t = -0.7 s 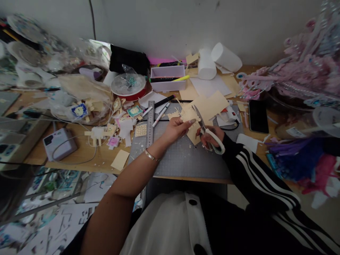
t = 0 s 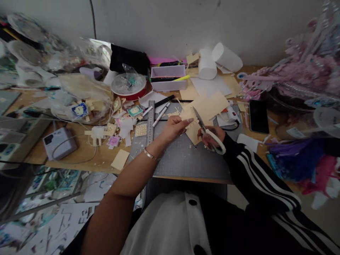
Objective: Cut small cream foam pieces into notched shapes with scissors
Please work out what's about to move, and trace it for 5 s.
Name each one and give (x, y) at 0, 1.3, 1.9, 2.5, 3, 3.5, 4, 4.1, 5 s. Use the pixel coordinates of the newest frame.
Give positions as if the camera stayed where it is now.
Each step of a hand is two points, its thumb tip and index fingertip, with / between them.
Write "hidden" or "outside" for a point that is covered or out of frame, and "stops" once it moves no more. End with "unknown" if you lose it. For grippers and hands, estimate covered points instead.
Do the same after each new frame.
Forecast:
notched cream foam piece: (189, 116) (189, 118) (188, 119) (188, 120) (187, 120) (191, 117) (195, 118) stops
left hand: (194, 119)/(181, 131) (192, 115)/(181, 129) (188, 111)/(179, 125) (189, 112)/(179, 127) (189, 111)/(179, 125) (190, 113)/(181, 128) (200, 125)/(190, 136) (200, 125)/(189, 137) (203, 124)/(193, 138)
right hand: (198, 136)/(199, 136) (196, 135)/(198, 137) (194, 136)/(199, 137) (195, 137)/(196, 137) (192, 137)/(197, 137) (199, 137)/(197, 136) (204, 134)/(198, 136) (203, 133)/(199, 136) (195, 134)/(199, 137)

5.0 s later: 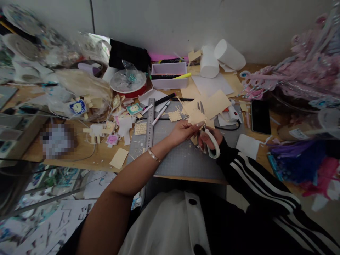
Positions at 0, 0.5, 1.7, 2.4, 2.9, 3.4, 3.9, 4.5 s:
notched cream foam piece: (198, 118) (195, 120) (191, 118) (188, 116) (188, 116) (190, 116) stops
left hand: (204, 123)/(193, 138) (197, 115)/(189, 133) (195, 116)/(185, 129) (188, 108)/(184, 121) (187, 106)/(182, 121) (189, 109)/(184, 124) (190, 113)/(184, 125) (192, 113)/(185, 125)

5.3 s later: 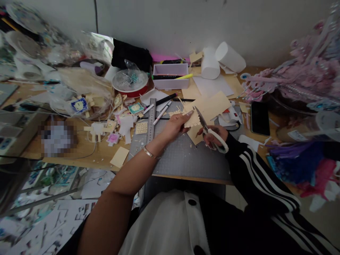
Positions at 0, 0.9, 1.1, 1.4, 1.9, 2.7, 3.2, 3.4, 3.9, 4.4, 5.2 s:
notched cream foam piece: (192, 119) (196, 123) (197, 124) (199, 122) (200, 120) (199, 121) (196, 121) (195, 121) (197, 122) (196, 123) (193, 120)
left hand: (194, 111)/(187, 127) (198, 114)/(188, 131) (198, 115)/(189, 132) (198, 115)/(193, 133) (200, 118)/(195, 136) (198, 115)/(192, 132) (195, 113)/(190, 129) (197, 114)/(189, 127) (197, 116)/(190, 130) (197, 116)/(192, 130) (198, 113)/(189, 128)

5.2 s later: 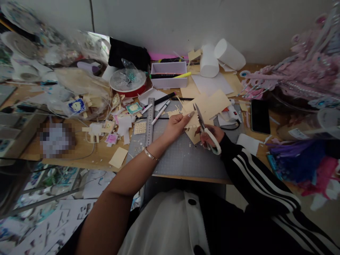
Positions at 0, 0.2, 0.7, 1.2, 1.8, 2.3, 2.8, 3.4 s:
white-handled scissors: (205, 129) (204, 129) (203, 130) (205, 129) (207, 128) (207, 128) (217, 118) (207, 124)
notched cream foam piece: (192, 120) (190, 119) (187, 117) (191, 118) (199, 122) (199, 122) (193, 112) (188, 127)
left hand: (196, 112)/(188, 127) (194, 109)/(186, 125) (190, 105)/(185, 121) (192, 107)/(184, 126) (199, 119)/(190, 133) (199, 118)/(189, 133) (197, 119)/(188, 127) (185, 133)/(177, 136)
right hand: (193, 133)/(197, 133) (192, 134)/(198, 133) (191, 135)/(197, 135) (194, 132)/(197, 134) (200, 131)/(198, 135) (198, 131)/(200, 136) (205, 121)/(215, 119) (207, 129)/(212, 122)

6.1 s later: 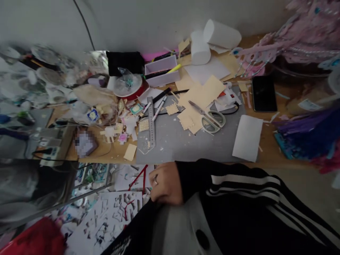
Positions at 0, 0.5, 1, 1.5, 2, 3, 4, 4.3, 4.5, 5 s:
notched cream foam piece: (186, 120) (186, 120) (186, 120) (185, 117) (186, 113) (184, 105) (186, 105) (188, 106) (189, 106) (187, 110)
right hand: (148, 205)/(154, 204) (106, 216)/(129, 221) (151, 220)/(156, 217) (187, 127)/(187, 111) (190, 117)/(191, 113) (192, 106)/(190, 109) (193, 106)/(192, 106) (191, 102)/(195, 103) (193, 103)/(196, 102) (195, 108)/(193, 106)

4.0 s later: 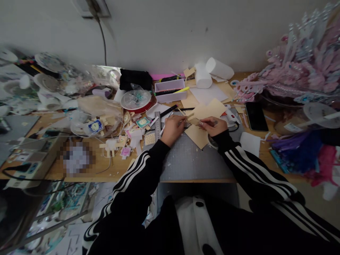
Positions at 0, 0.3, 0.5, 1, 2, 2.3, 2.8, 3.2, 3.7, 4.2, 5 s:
notched cream foam piece: (194, 121) (197, 122) (197, 122) (194, 126) (195, 125) (196, 125) (197, 126) (197, 130) stops
white paper cutout: (135, 137) (135, 137) (135, 137) (135, 137) (135, 137) (130, 131) (105, 131) (182, 146) (199, 155) (204, 159) (206, 165)
left hand: (183, 122)/(187, 119) (176, 123)/(178, 126) (174, 122)/(175, 125) (186, 127)/(185, 129) (144, 132)/(137, 129) (127, 130)/(125, 130) (102, 128)/(98, 127) (176, 156)/(172, 150) (196, 160)/(190, 163) (193, 168)/(189, 174) (207, 177)/(201, 162)
right hand: (200, 123)/(200, 123) (200, 119)/(202, 120) (201, 120)/(202, 119) (201, 125)/(199, 122) (203, 124)/(203, 122) (204, 123)/(204, 121) (202, 122)/(203, 120) (184, 147)/(185, 148) (204, 150)/(204, 152) (212, 150)/(208, 152) (214, 163)/(208, 161)

